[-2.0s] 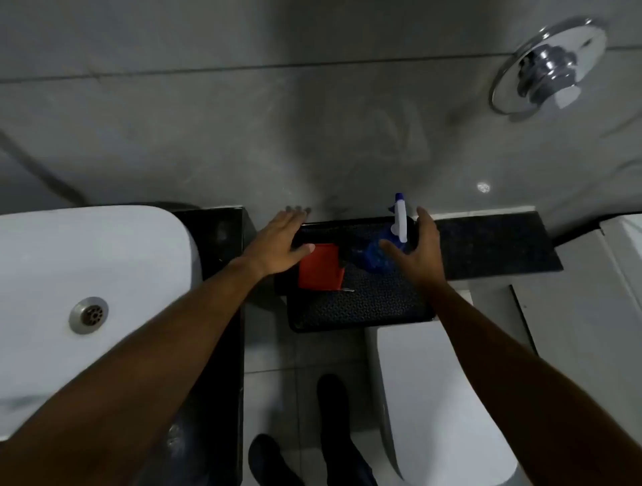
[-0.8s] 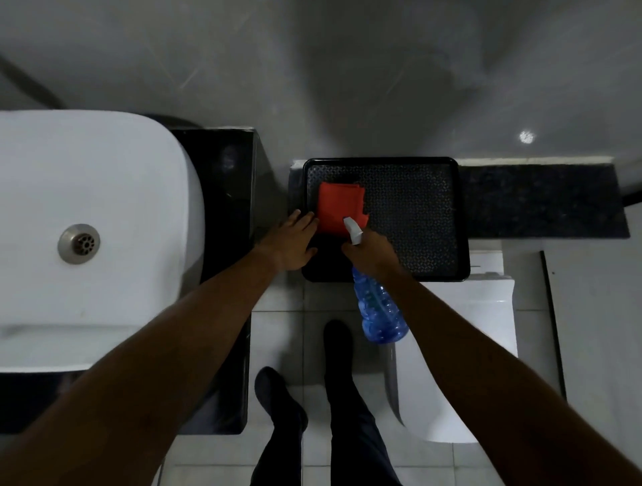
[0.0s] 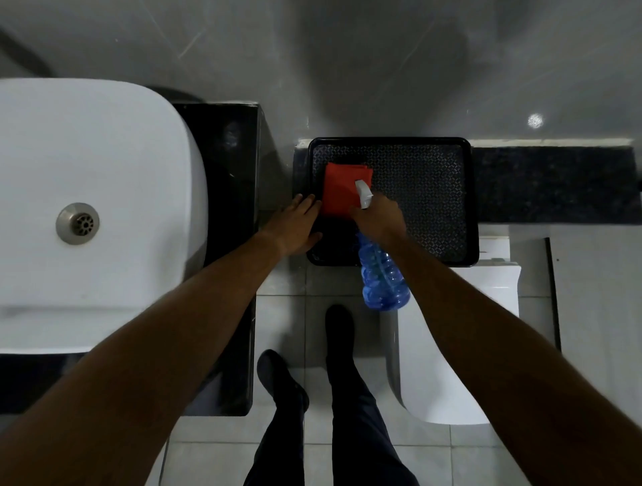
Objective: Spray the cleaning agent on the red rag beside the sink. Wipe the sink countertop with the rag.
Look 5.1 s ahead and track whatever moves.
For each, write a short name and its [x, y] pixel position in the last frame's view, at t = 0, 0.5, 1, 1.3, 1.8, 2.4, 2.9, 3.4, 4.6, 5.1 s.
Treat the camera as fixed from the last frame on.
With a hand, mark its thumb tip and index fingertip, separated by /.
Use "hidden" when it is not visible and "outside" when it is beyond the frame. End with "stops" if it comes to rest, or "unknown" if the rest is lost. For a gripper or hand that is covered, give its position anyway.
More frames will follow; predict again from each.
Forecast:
red rag: [346, 188] [346, 188] [346, 188] [346, 188] [346, 188] [352, 191] [352, 176] [337, 162] [228, 110] [243, 185]
blue spray bottle: [378, 261] [370, 297] [394, 273] [387, 278] [402, 286] [432, 186] [430, 180] [444, 173] stops
left hand: [320, 234]/[317, 199] [319, 232]/[316, 197] [318, 230]/[318, 195] [320, 228]/[320, 193] [328, 215]/[323, 184] [342, 200]/[333, 199] [346, 176]/[340, 173] [321, 160]/[327, 155] [181, 134]/[148, 94] [190, 182]/[171, 132]
right hand: [354, 208]/[362, 196] [340, 243]/[351, 233] [367, 218]/[378, 226] [353, 227]/[360, 212] [371, 234]/[383, 238] [447, 151]/[453, 137] [432, 152]/[472, 124] [354, 142]/[334, 142] [230, 146]/[212, 123] [227, 221]/[203, 197]

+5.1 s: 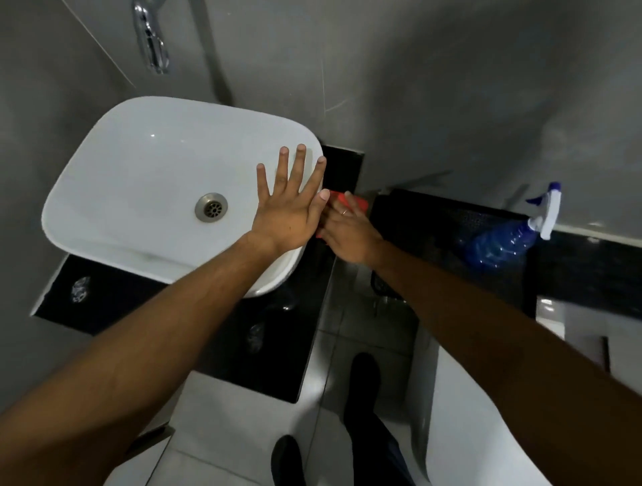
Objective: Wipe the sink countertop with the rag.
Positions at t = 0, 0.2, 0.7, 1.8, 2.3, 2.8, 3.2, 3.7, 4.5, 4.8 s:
red rag: [346, 206] [318, 272] [280, 376] [350, 166] [315, 280] [260, 343] [245, 376] [237, 369] [232, 327] [186, 318]
left hand: [323, 192]/[317, 156] [306, 228]/[301, 189] [262, 265]/[261, 223] [315, 215]/[297, 181] [241, 252]/[236, 213] [227, 263]/[226, 226] [220, 269]/[222, 228] [266, 378]/[246, 345] [260, 331]/[258, 298] [211, 320]/[216, 290]
right hand: [321, 232]/[309, 210] [305, 290]/[297, 269] [266, 397]/[268, 366] [333, 183]/[328, 160] [292, 298]/[290, 270] [247, 364]/[238, 333] [219, 393]/[235, 351] [290, 289]/[291, 280] [219, 252]/[229, 231] [170, 254]/[183, 224]

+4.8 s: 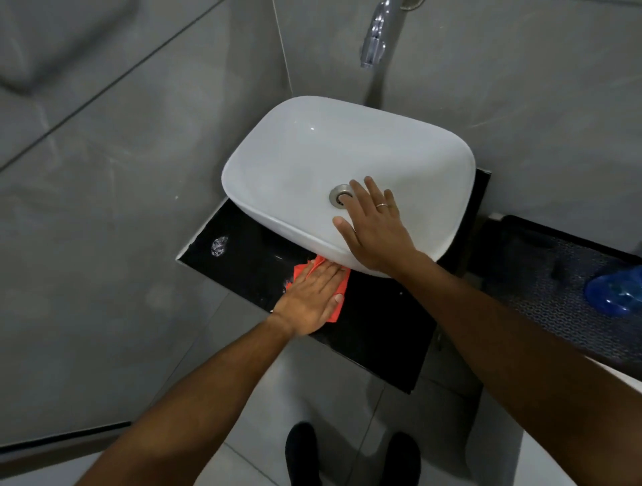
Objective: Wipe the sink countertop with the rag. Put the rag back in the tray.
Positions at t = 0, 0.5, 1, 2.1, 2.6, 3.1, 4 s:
red rag: [319, 286] [238, 234] hidden [264, 284] [366, 344] [415, 371] [548, 282]
left hand: [338, 294]/[343, 268] [252, 239]/[262, 220] [252, 211]/[257, 190] [285, 305]/[287, 282] [398, 387]/[393, 344] [455, 432]/[459, 396] [538, 271]/[535, 278]
right hand: [339, 219]/[346, 198] [265, 197]/[284, 180] [260, 195]/[277, 178] [360, 211]/[373, 182] [395, 223]/[406, 192] [463, 250]/[476, 221] [573, 277]/[574, 270]

